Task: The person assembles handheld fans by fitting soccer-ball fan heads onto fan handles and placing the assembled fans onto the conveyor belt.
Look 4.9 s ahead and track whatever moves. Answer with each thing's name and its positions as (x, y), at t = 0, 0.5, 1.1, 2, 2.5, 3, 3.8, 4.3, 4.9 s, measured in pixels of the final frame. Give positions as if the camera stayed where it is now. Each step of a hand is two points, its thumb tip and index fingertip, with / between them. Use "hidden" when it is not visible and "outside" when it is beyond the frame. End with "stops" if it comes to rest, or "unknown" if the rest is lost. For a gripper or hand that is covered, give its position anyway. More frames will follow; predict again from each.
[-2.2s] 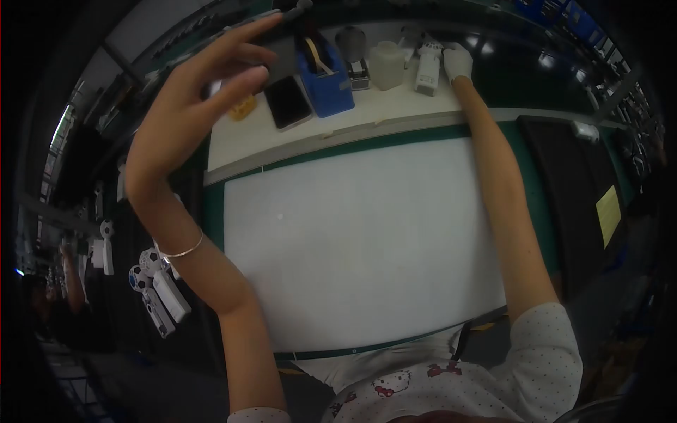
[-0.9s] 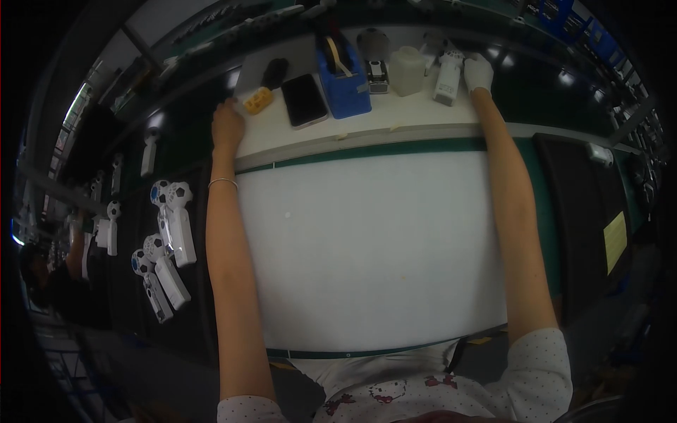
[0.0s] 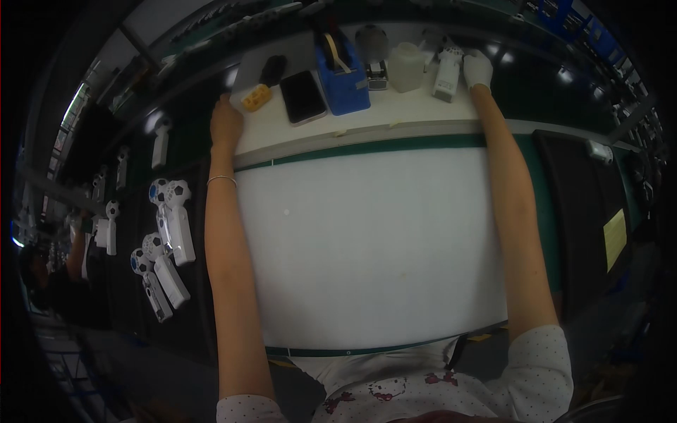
white soccer-ball handheld fan: (161, 144) (161, 144) (183, 135) (147, 55) outside outside (339, 15) (279, 48) outside
left hand: (230, 108)/(227, 94) (229, 107)/(228, 94) (207, 114)/(190, 107) (195, 53)/(217, 42) (307, 27)/(315, 33) (363, 74)/(341, 45) (312, 22)/(308, 11) (344, 65)/(316, 30) (365, 48)/(368, 39)
right hand: (468, 56)/(464, 51) (467, 55)/(465, 50) (467, 56)/(465, 50) outside (348, 11)/outside outside outside (293, 98)/outside outside

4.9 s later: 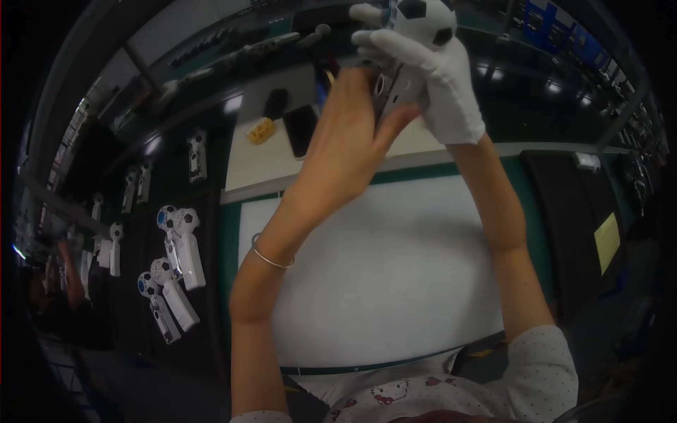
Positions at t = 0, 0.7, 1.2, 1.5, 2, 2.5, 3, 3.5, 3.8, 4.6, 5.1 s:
white soccer-ball handheld fan: (407, 63) (496, 59) (477, 90) (489, 92) (564, 113) stops
white soccer-ball handheld fan: (197, 157) (210, 142) (237, 73) (292, 60) (378, 81) (349, 78) (343, 103) (405, 61) (477, 67) (468, 81) (512, 102)
white soccer-ball handheld fan: (144, 182) (144, 182) (144, 182) (144, 182) (144, 182) (144, 182) (144, 182) (206, 147) (214, 144) (267, 53) (363, 55)
left hand: (400, 95)/(390, 86) (217, 144)/(209, 158) (242, 74)/(248, 82) (302, 69)/(300, 72) (386, 120)/(358, 90) (330, 80)/(333, 67) (335, 119)/(362, 110) (222, 157)/(201, 158) (220, 145)/(207, 163) (266, 56)/(276, 65) (378, 94)/(349, 68)
right hand: (379, 43)/(377, 38) (520, 27)/(482, 22) (469, 97)/(484, 91) (413, 25)/(411, 3) (433, 28)/(415, 26) (421, 31)/(384, 42) (334, 154)/(358, 29) (378, 44)/(383, 36) (525, 29)/(459, 21) (458, 78)/(465, 74) (365, 67)/(367, 21)

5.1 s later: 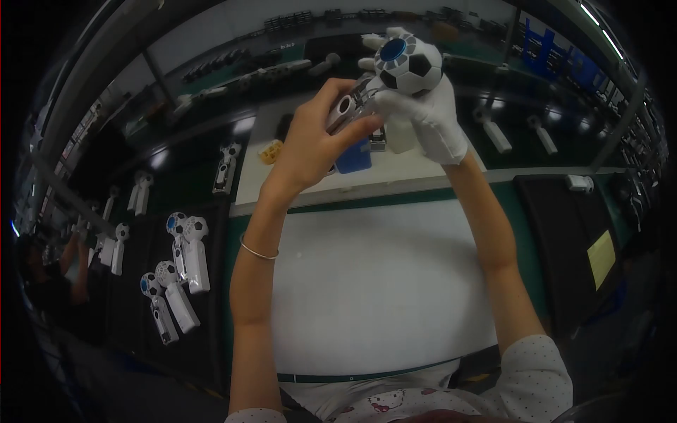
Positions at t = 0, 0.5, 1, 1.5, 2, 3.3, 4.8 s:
white soccer-ball handheld fan: (376, 90) (400, 108) (384, 144) (421, 111) (509, 108) (569, 137) (569, 137)
white soccer-ball handheld fan: (226, 168) (226, 168) (226, 168) (235, 162) (233, 139) (407, 113) (415, 91)
left hand: (386, 122)/(360, 96) (362, 119)/(363, 88) (337, 194)/(356, 143) (245, 170)/(228, 174) (239, 134)/(237, 150) (392, 161)/(382, 108) (295, 98)/(285, 94)
right hand: (376, 98)/(378, 54) (447, 65)/(426, 72) (412, 187)/(392, 76) (377, 111)/(388, 70) (528, 78)/(473, 67) (389, 129)/(423, 51) (405, 69)/(394, 66)

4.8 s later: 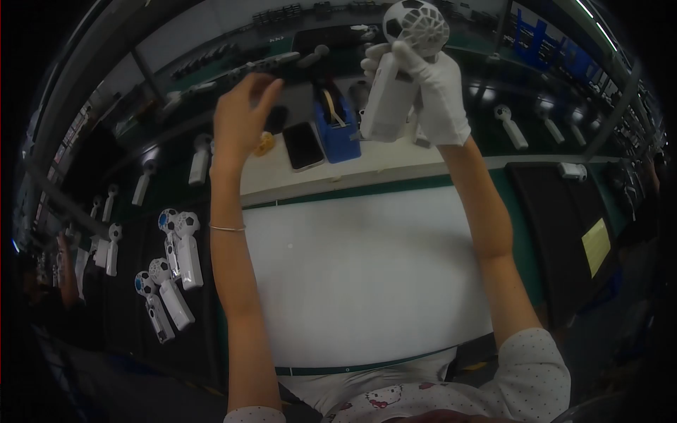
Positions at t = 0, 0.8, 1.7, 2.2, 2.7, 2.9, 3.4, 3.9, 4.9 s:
white soccer-ball handheld fan: (400, 72) (477, 89) (561, 122) stops
white soccer-ball handheld fan: hidden (225, 107) (367, 81) (404, 65) (405, 58) (415, 72) (431, 71) (454, 74) (482, 71)
white soccer-ball handheld fan: (199, 160) (199, 160) (199, 160) (226, 124) (207, 114) (229, 83) (383, 81) (405, 84) (387, 58)
left hand: (279, 86)/(270, 83) (232, 105)/(222, 119) (343, 101)/(332, 65) (225, 111)/(208, 108) (215, 117)/(221, 119) (224, 82)/(243, 80) (345, 74)/(390, 83) (400, 101)/(393, 87) (339, 55)/(388, 70)
right hand: (391, 51)/(380, 49) (463, 71)/(463, 76) (356, 118)/(354, 75) (433, 46)/(385, 46) (441, 38)/(388, 33) (448, 41)/(394, 37) (418, 46)/(424, 26) (459, 44)/(456, 44) (545, 50)/(464, 9)

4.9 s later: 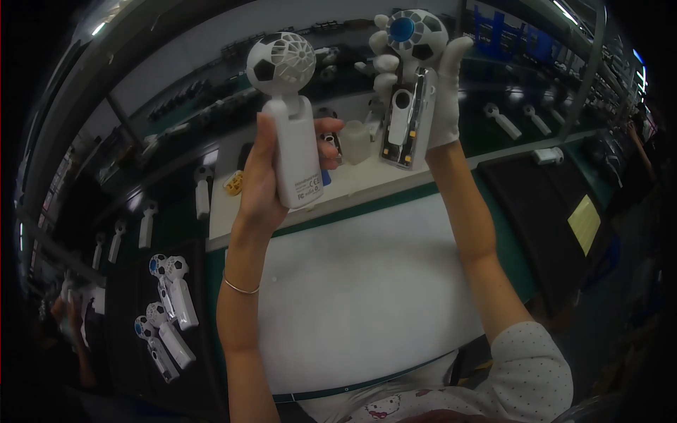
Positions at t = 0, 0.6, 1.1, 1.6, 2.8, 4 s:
white soccer-ball handheld fan: (410, 90) (386, 90) (354, 128) (313, 287) stops
white soccer-ball handheld fan: (291, 116) (270, 114) (207, 118) (207, 113) (341, 92) hidden
white soccer-ball handheld fan: (203, 190) (203, 190) (203, 190) (203, 190) (202, 194) (271, 125)
left hand: (255, 119)/(315, 112) (240, 114)/(293, 106) (195, 118)/(235, 101) (235, 118)/(213, 105) (208, 202)/(197, 205) (270, 138)/(234, 127)
right hand: (474, 50)/(385, 26) (424, 63)/(353, 63) (346, 148)/(314, 114) (294, 282)/(272, 245) (330, 116)/(347, 105) (337, 112)/(335, 82)

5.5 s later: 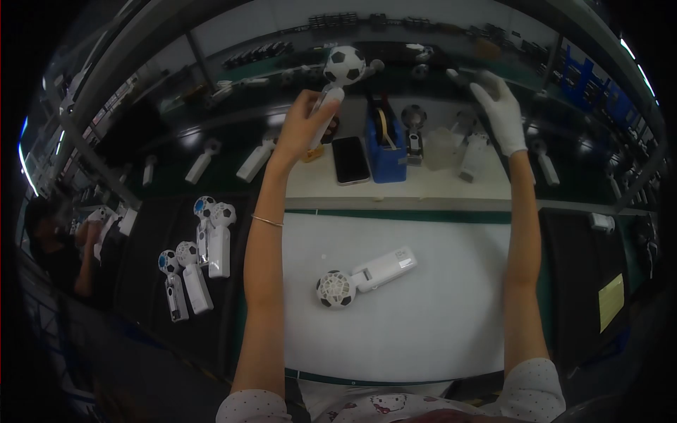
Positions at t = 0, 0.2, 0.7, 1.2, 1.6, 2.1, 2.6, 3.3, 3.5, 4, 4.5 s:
white soccer-ball handheld fan: (334, 93) (414, 128) (444, 146) (427, 135) (428, 123) (469, 124) (518, 138) (532, 168) stops
white soccer-ball handheld fan: (257, 158) (257, 158) (257, 158) (277, 145) (271, 141) (290, 115) (307, 83) (424, 122) (428, 144) (497, 150) (523, 138)
white soccer-ball handheld fan: (203, 160) (203, 160) (203, 160) (203, 160) (203, 160) (203, 160) (203, 160) (203, 160) (203, 160) (275, 147) (276, 111)
left hand: (333, 98)/(326, 98) (405, 144)/(388, 132) (434, 170)/(431, 147) (281, 151)/(261, 147) (278, 147)/(272, 161) (291, 118)/(296, 121) (314, 89)/(316, 91) (411, 153)/(400, 116) (397, 166)/(388, 108) (284, 157)/(265, 161) (269, 101)/(290, 103)
right hand: (473, 87)/(483, 73) (420, 130)/(424, 88) (493, 116)/(461, 88) (420, 140)/(426, 107) (420, 136)/(437, 121) (467, 98)/(444, 107) (506, 131)/(519, 132) (408, 150)/(414, 109) (412, 165)/(417, 125) (516, 135)/(441, 128) (513, 86)/(485, 85)

